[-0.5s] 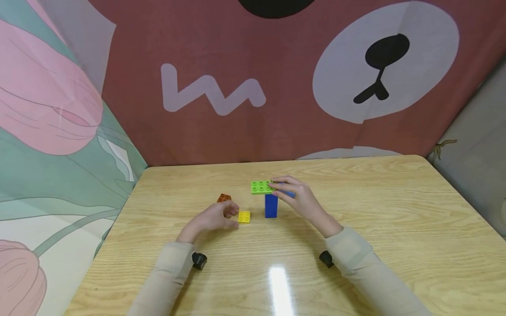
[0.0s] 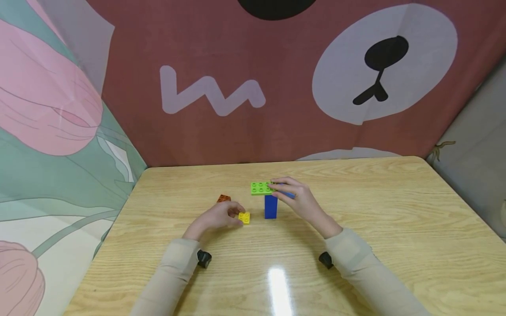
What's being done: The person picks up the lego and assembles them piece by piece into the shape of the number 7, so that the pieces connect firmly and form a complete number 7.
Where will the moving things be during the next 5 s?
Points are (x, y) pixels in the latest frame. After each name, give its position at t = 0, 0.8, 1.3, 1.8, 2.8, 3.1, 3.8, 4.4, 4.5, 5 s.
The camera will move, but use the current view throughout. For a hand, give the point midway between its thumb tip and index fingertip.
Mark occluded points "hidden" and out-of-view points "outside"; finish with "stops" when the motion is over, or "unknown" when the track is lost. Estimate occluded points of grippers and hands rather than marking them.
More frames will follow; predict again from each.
small yellow lego plate: (244, 218) (235, 209) (228, 199) (223, 194) (239, 195) (238, 194) (239, 191) (244, 190) stops
left hand: (246, 219) (237, 211) (231, 197) (229, 190) (251, 196) (250, 194) (251, 191) stops
right hand: (273, 191) (273, 191) (273, 191) (273, 191) (273, 191) (272, 191) (269, 193) (273, 186) (273, 186) (293, 184)

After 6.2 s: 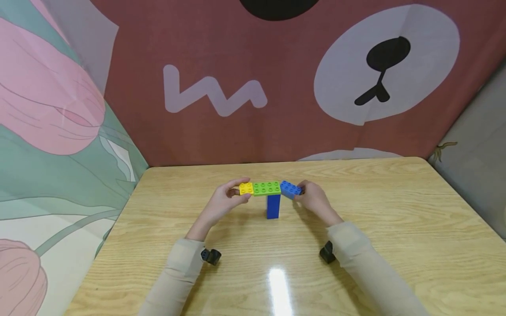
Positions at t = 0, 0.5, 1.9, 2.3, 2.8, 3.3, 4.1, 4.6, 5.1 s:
dark blue lego column with green plate top: (272, 198) (272, 198) (272, 198) (272, 212) stops
light blue 2x4 lego brick: (291, 190) (287, 164) (256, 185) (252, 186) (249, 186) (251, 188) (251, 186) (251, 189) (254, 189)
right hand: (299, 192) (296, 168) (265, 185) (256, 193) (257, 189) stops

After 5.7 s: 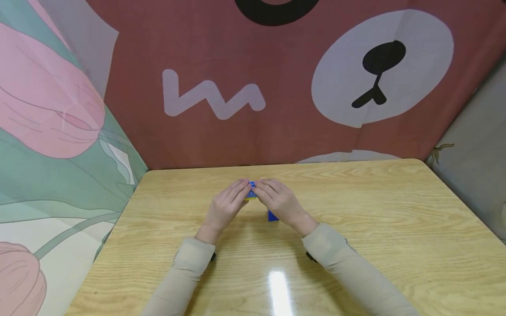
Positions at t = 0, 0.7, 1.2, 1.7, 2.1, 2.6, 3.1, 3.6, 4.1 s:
small yellow lego plate: (250, 199) (250, 198) (252, 198) (252, 198) (250, 198) (250, 198) (245, 196) stops
left hand: (253, 192) (252, 193) (254, 192) (253, 193) (253, 192) (253, 192) (253, 189) (243, 193) (244, 195)

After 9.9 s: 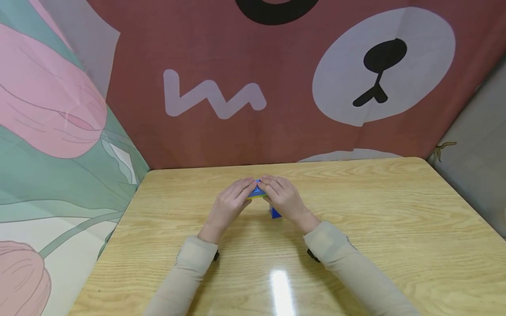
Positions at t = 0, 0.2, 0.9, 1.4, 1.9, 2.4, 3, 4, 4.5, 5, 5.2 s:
dark blue lego column with green plate top: (274, 212) (274, 211) (274, 211) (273, 201) (272, 199) (277, 197) stops
light blue 2x4 lego brick: (257, 189) (257, 189) (257, 188) (257, 185) (256, 185) (260, 179) (259, 179) (258, 179) (258, 179) (263, 184) (264, 184)
brown 2x2 lego brick: hidden hidden hidden hidden hidden (226, 203) (225, 201) (219, 182) (233, 166) (257, 175) (259, 175)
left hand: (256, 191) (255, 191) (258, 190) (255, 191) (256, 190) (224, 182) (230, 198) (222, 180) (236, 167) (260, 175) (262, 176)
right hand: (260, 187) (260, 186) (262, 189) (269, 186) (278, 188) (284, 187) stops

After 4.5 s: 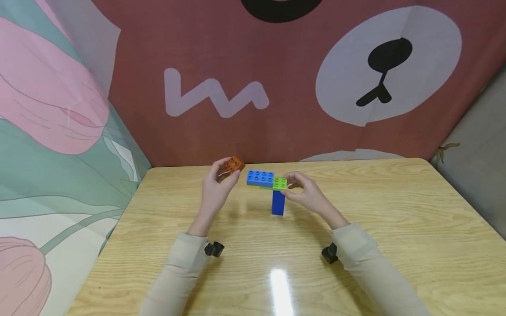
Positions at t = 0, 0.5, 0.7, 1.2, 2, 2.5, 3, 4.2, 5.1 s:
brown 2x2 lego brick: (235, 165) (259, 174) (261, 175) (263, 174) (264, 174) (265, 174) (267, 175) (278, 178) (279, 181)
left hand: (238, 166) (262, 174) (264, 175) (266, 174) (266, 174) (265, 174) (264, 178) unknown
right hand: (284, 185) (284, 185) (283, 185) (283, 184) (274, 177) (272, 175) (271, 175) (281, 177) (276, 186)

